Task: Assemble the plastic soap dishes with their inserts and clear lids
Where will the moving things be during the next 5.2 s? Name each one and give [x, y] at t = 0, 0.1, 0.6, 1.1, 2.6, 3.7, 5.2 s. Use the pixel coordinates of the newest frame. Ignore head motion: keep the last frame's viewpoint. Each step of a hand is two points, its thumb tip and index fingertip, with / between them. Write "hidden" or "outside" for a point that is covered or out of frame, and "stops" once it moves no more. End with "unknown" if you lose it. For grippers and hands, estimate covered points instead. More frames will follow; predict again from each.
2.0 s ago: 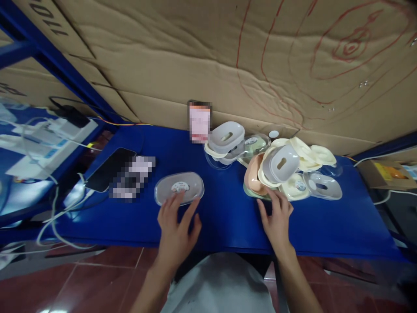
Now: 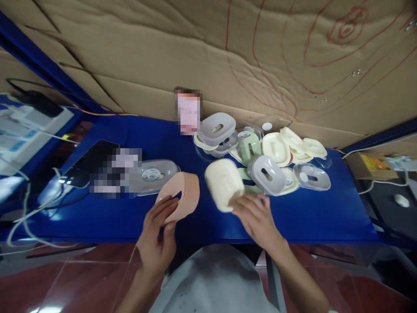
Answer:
peach slotted insert: [179, 197] [185, 200] [216, 205] [217, 203] [210, 201] [203, 199] [151, 216]
cream soap dish base: [224, 183] [215, 211] [219, 209] [217, 210] hidden hidden hidden
clear lid with sticker: [248, 139] [248, 139] [248, 139] [248, 139] [251, 165] [208, 197] [153, 212]
gray slotted insert: [267, 175] [267, 175] [267, 175] [267, 175] [267, 175] [267, 175] [288, 209]
left hand: [173, 219]/[179, 204] [179, 222]/[187, 208] [211, 223]/[221, 211] [210, 219]/[217, 203] [202, 215]/[207, 203] [200, 214]/[197, 193] [215, 178]/[218, 167]
right hand: [237, 212]/[229, 207] [233, 226]/[222, 222] [226, 231]/[228, 205] [229, 220]/[220, 207] [250, 176]/[251, 159] [213, 217]/[204, 198] [290, 227]/[286, 212]

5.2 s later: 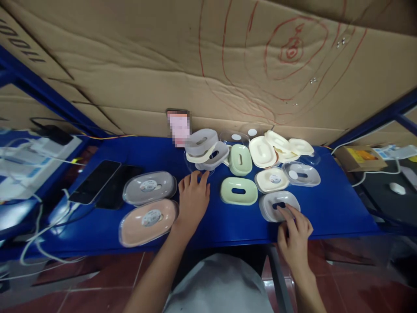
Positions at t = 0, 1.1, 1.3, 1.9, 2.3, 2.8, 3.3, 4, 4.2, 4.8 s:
cream soap dish base: [199, 158] [222, 191] [216, 236] [224, 232] hidden hidden hidden hidden hidden hidden
green slotted insert: [238, 190] [242, 191] [243, 189] [223, 216] [217, 212] stops
clear lid with sticker: [236, 139] [236, 139] [236, 139] [236, 139] [236, 139] [207, 164] [245, 194] [219, 209] stops
left hand: [207, 183]/[209, 172] [204, 209]/[209, 202] [187, 245]/[198, 233] [209, 233]/[213, 221] [209, 230]/[214, 222] [205, 232]/[211, 224] [205, 231]/[210, 225] [204, 227]/[203, 208] [205, 226]/[201, 203] [206, 226]/[202, 202]
right hand: [283, 222]/[277, 208] [246, 208]/[243, 196] [254, 204]/[251, 196] [232, 236]/[225, 228] [223, 216]/[215, 211] [214, 166]/[215, 168] [262, 202]/[262, 187] [237, 221]/[231, 204] [224, 227]/[212, 215] [227, 226]/[211, 218]

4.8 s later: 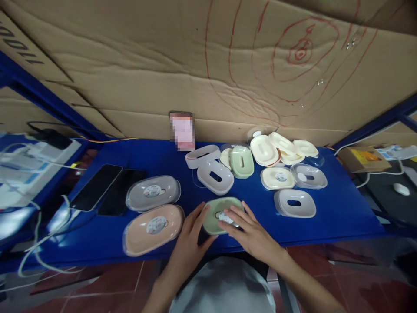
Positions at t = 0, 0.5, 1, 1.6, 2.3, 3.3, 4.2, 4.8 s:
green slotted insert: [222, 216] [224, 213] [224, 213] [349, 213] [338, 206] stops
clear lid with sticker: [225, 215] [228, 211] [229, 211] [354, 212] [344, 206] stops
gray slotted insert: [215, 177] [215, 177] [215, 177] [215, 177] [235, 198] [269, 206] [269, 206] [232, 225]
cream soap dish base: [225, 157] [225, 157] [225, 157] [225, 157] [225, 157] [226, 158] [223, 216] [229, 240]
clear lid with sticker: [199, 180] [199, 180] [199, 180] [199, 180] [217, 200] [207, 189] stops
green slotted insert: [242, 162] [242, 162] [242, 162] [242, 162] [242, 162] [243, 159] [247, 174] [247, 174]
left hand: [213, 231]/[208, 207] [219, 230]/[212, 205] [217, 231]/[212, 208] [216, 210]/[214, 197] [218, 216]/[221, 214] [213, 214]/[202, 194] [219, 242]/[227, 232] [215, 242]/[222, 227]
right hand: [234, 230]/[218, 223] [233, 228]/[223, 215] [232, 229]/[223, 214] [337, 220]/[366, 214] [239, 220]/[233, 205] [233, 182]/[229, 170] [232, 236]/[227, 229] [246, 238]/[231, 230]

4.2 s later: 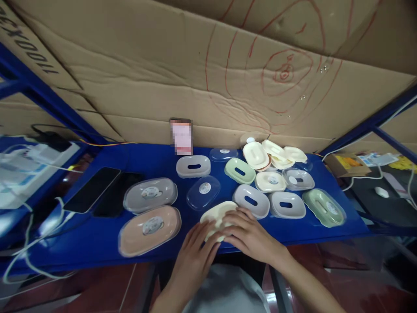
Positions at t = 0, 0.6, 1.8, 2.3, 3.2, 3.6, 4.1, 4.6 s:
gray slotted insert: [251, 201] [226, 222] [222, 218] [222, 220] [192, 201] [194, 195] stops
cream soap dish base: [218, 217] [224, 240] hidden hidden hidden hidden hidden hidden
clear lid with sticker: [203, 192] [203, 192] [221, 213] [223, 216] [194, 198] [196, 192] stops
gray slotted insert: [194, 166] [194, 166] [194, 166] [194, 166] [205, 171] [240, 215] [223, 222] [235, 211]
cream soap dish base: [256, 155] [256, 155] [256, 155] [256, 155] [256, 155] [256, 155] [253, 174] [237, 218]
left hand: [214, 243]/[222, 233] [210, 244]/[217, 229] [213, 236]/[212, 214] [212, 237]/[215, 217] [201, 225]/[208, 207] [219, 230]/[229, 220] [209, 242]/[213, 238] [227, 229]/[231, 224]
right hand: [227, 236]/[222, 230] [240, 239]/[225, 231] [235, 231]/[227, 216] [236, 235]/[228, 224] [210, 187]/[209, 179] [247, 207]/[240, 195] [256, 195]/[253, 189] [249, 230]/[247, 210]

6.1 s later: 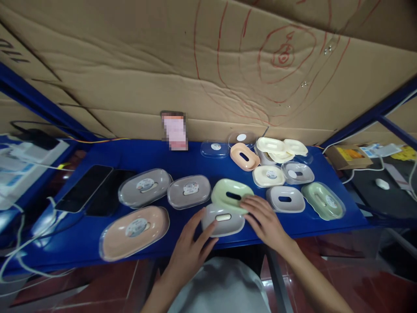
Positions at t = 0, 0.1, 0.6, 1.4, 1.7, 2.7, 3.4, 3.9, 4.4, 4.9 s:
gray soap dish with clear lid: [145, 188] [145, 188] [145, 188] [145, 188] [145, 188] [145, 188] [152, 163] [150, 159] stops
peach slotted insert: [135, 233] [135, 233] [135, 233] [135, 233] [135, 233] [136, 228] [142, 192] stops
clear lid with sticker: [136, 228] [136, 228] [136, 228] [136, 228] [136, 228] [138, 225] [142, 188] stops
gray slotted insert: [223, 220] [223, 217] [226, 220] [226, 217] [227, 216] [230, 212] [194, 202] [188, 196] [191, 190] [191, 190]
clear lid with sticker: [271, 175] [271, 175] [263, 181] [225, 211] [228, 212] [232, 209] [195, 199] [190, 194] [192, 186] [192, 186]
cream soap dish base: [268, 177] [268, 177] [261, 184] [251, 187] [251, 187] [251, 187] [251, 187] [251, 187] [238, 202] [228, 219]
green slotted insert: [233, 196] [234, 184] [219, 170] stops
gray slotted insert: [285, 199] [285, 199] [285, 199] [281, 212] [281, 198] [278, 205] [278, 205] [278, 205] [278, 205] [282, 187]
left hand: [212, 235]/[217, 223] [213, 236]/[221, 228] [216, 238]/[224, 233] [215, 233]/[222, 216] [215, 233]/[226, 218] [163, 239]/[152, 222] [161, 203]/[155, 186] [180, 210]/[184, 197] [228, 228]/[236, 214] [221, 234]/[224, 229]
right hand: [244, 217]/[236, 204] [246, 204]/[239, 188] [257, 185]/[255, 175] [256, 227]/[251, 205] [263, 224]/[261, 206] [243, 228]/[237, 214] [203, 219]/[193, 201] [199, 211]/[192, 187] [244, 223]/[235, 206] [256, 193]/[250, 182]

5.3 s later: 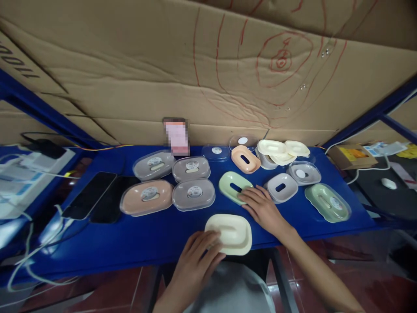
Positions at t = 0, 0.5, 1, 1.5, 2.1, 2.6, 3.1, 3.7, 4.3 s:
cream soap dish base: [228, 234] [236, 234] [235, 229] hidden hidden hidden hidden hidden hidden
green slotted insert: [236, 187] [237, 215] [234, 220] [230, 218] [227, 217] [230, 215] [231, 224] [148, 174] [150, 172]
clear lid with sticker: [243, 142] [243, 142] [243, 142] [243, 141] [241, 198] [231, 213] [233, 223] [146, 171] [149, 169]
peach slotted insert: [245, 159] [245, 159] [245, 159] [245, 159] [239, 180] [230, 185] [230, 185] [230, 185] [235, 181]
left hand: [219, 250]/[224, 246] [227, 239]/[231, 230] [224, 237]/[233, 230] [222, 234]/[229, 226] [220, 232]/[220, 213] [219, 232]/[217, 207] [221, 240]/[221, 217] [148, 191]/[118, 171] [242, 214]/[249, 196]
right hand: [243, 205]/[236, 197] [253, 236]/[243, 224] [244, 247]/[239, 232] [251, 143]/[250, 136] [248, 208]/[235, 200] [249, 234]/[227, 233] [242, 242]/[234, 223] [239, 216]/[236, 196] [222, 162]/[217, 152]

